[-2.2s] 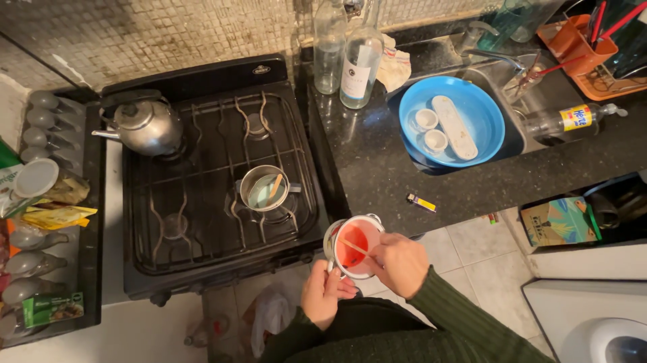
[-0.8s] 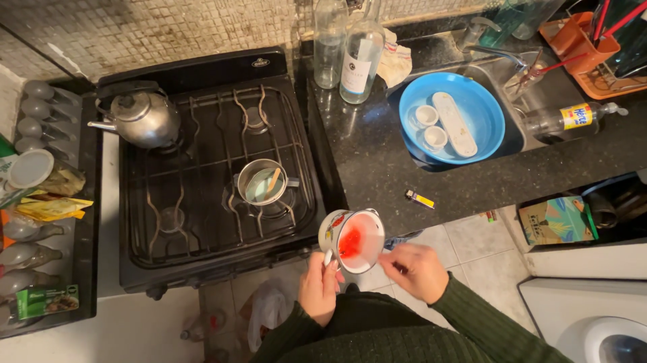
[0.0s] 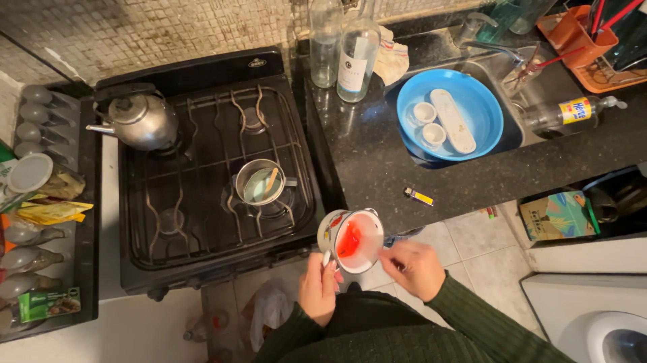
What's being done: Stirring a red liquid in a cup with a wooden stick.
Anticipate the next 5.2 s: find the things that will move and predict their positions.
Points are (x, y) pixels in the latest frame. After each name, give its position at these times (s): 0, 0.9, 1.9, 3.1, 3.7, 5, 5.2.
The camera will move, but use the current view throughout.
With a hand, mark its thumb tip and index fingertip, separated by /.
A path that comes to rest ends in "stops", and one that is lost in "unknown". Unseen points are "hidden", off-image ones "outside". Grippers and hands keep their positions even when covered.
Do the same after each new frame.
white enamel mug: (353, 240) (354, 240) (359, 241) (350, 229) (344, 231) (285, 259) (285, 259)
wooden stirring stick: (368, 239) (371, 241) (356, 259) (358, 230) (333, 243) (278, 249) (278, 249)
left hand: (331, 266)/(333, 266) (329, 266)/(335, 266) (333, 266)/(338, 269) (329, 255)/(335, 256) (323, 259)/(328, 257) (265, 289)/(276, 287) (265, 289)/(275, 287)
right hand: (384, 258)/(384, 257) (393, 254)/(390, 247) (370, 278)/(362, 272) (367, 247)/(363, 242) (348, 259)/(339, 257) (281, 162)/(283, 161) (282, 161)/(285, 160)

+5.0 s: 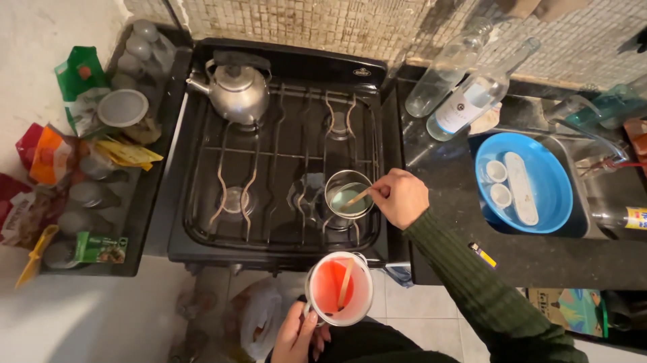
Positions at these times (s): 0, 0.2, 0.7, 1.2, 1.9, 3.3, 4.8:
white enamel mug: (340, 288) (340, 288) (348, 283) (369, 291) (372, 297) (274, 292) (282, 289)
wooden stirring stick: (345, 283) (345, 283) (345, 283) (379, 292) (385, 308) (329, 293) (329, 293)
left hand: (313, 314)/(321, 314) (313, 313)/(320, 314) (321, 307)/(329, 307) (340, 311)/(345, 317) (344, 317)/(346, 320) (249, 333)/(260, 329) (257, 329)/(267, 327)
right hand: (374, 192)/(377, 191) (376, 192)/(378, 191) (410, 216)/(423, 227) (389, 271)/(391, 272) (397, 313)/(397, 306) (345, 283)/(341, 288) (342, 294)/(344, 298)

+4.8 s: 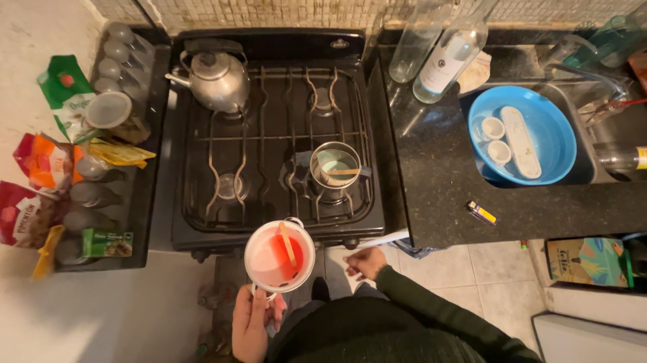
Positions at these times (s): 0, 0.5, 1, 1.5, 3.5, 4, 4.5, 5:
white enamel mug: (279, 255) (287, 238) (281, 237) (270, 207) (276, 205) (271, 204) (267, 203) (281, 210)
wooden stirring stick: (344, 172) (344, 172) (341, 173) (345, 172) (338, 169) (337, 164) (339, 150) (320, 116)
left hand: (259, 293)/(269, 291) (268, 275)/(278, 271) (267, 275)/(276, 272) (250, 243)/(261, 240) (250, 231)/(260, 231) (248, 233)/(258, 233) (245, 232)/(256, 233) (255, 237)/(264, 239)
right hand: (345, 260)/(347, 264) (386, 219)/(385, 216) (362, 172)/(358, 168) (361, 168)/(362, 166) (503, 251)/(503, 232) (348, 179)/(344, 168) (354, 169)/(357, 158) (304, 171)/(303, 160)

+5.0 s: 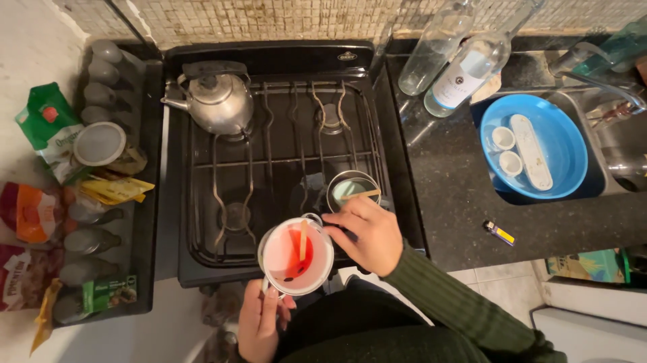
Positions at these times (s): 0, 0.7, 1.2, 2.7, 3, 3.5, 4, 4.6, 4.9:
white enamel mug: (296, 256) (304, 263) (308, 265) stops
wooden stirring stick: (303, 241) (320, 259) (328, 253) (330, 259) (330, 269) (328, 259) (329, 260) (327, 271) (325, 275)
left hand: (272, 291)/(280, 290) (281, 295)/(287, 294) stops
right hand: (327, 228)/(326, 218) (336, 265)/(339, 260) (345, 270)/(343, 262) (347, 279)/(345, 273) (347, 282)/(345, 279) (348, 277)/(346, 274) (348, 277)/(348, 272) (347, 284)/(348, 285) (348, 290)/(346, 287)

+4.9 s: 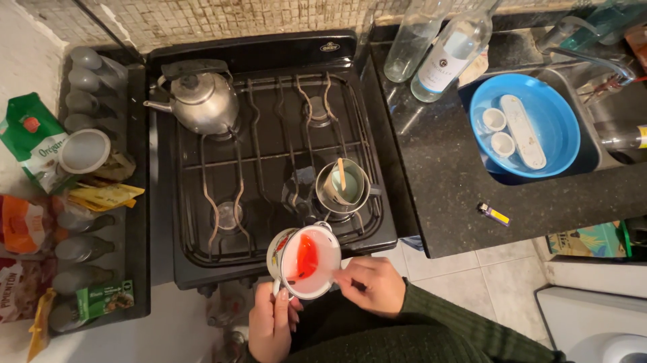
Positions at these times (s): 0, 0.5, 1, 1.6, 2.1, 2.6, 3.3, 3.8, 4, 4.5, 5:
white enamel mug: (305, 262) (305, 261) (306, 264) (313, 272) (311, 270) (315, 270) (316, 271) (316, 272) (317, 270) (317, 271) (310, 268)
wooden stirring stick: (322, 269) (324, 263) (328, 258) (338, 269) (337, 264) (337, 263) (338, 269) (339, 263) (339, 277) (337, 278) (330, 273)
left hand: (283, 294)/(288, 293) (282, 295)/(287, 294) (287, 299)/(292, 297) (297, 311)/(301, 306) (297, 310)/(300, 305) (299, 309)/(303, 304) (300, 310)/(303, 306) (301, 310)/(304, 305) (301, 309)/(304, 304) (301, 310)/(304, 305) (295, 304)/(300, 299)
right hand: (342, 281)/(340, 278) (342, 278)/(341, 276) (347, 271)/(344, 266) (358, 282)/(353, 277) (357, 277)/(355, 274) (359, 277)/(355, 271) (360, 284)/(354, 279) (360, 277)/(356, 271) (360, 286)/(355, 281) (360, 289)/(355, 285) (356, 284)/(348, 276)

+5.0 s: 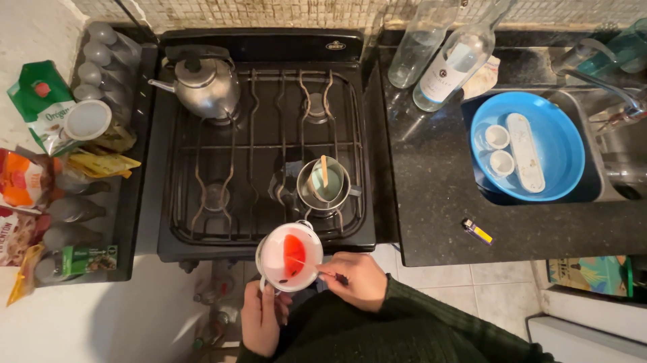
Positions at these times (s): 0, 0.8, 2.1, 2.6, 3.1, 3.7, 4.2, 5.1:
wooden stirring stick: (302, 263) (315, 259) (310, 249) (311, 256) (308, 261) (311, 253) (309, 254) (309, 258)
right hand: (326, 278)/(319, 268) (333, 267)/(331, 262) (329, 265)/(327, 262) (328, 268)/(326, 266) (328, 271)/(326, 269) (327, 264)/(324, 259) (327, 264)/(324, 261) (329, 268)/(327, 266)

